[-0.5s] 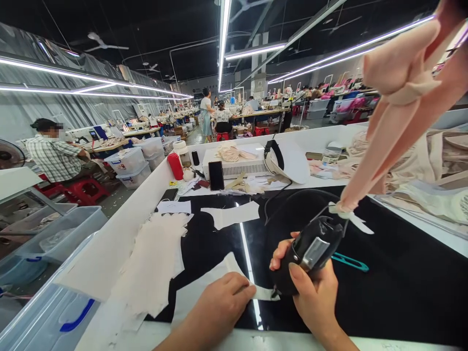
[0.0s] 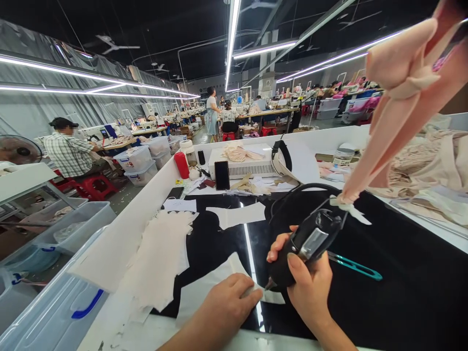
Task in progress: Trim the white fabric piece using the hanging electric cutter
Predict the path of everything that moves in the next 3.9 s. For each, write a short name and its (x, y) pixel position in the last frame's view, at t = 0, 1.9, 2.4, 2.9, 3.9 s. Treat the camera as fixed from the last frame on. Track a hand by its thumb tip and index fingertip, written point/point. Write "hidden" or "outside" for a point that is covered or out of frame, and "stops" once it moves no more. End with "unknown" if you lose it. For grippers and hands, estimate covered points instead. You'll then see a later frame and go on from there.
black electric cutter: (307, 244) hidden hidden (369, 194) (369, 194)
white fabric piece: (212, 285) hidden (253, 249) (231, 254) (240, 218)
left hand: (254, 298)/(262, 295) (247, 267)/(251, 268) (243, 254)/(248, 248) (218, 238)/(219, 227) (218, 218)/(223, 213)

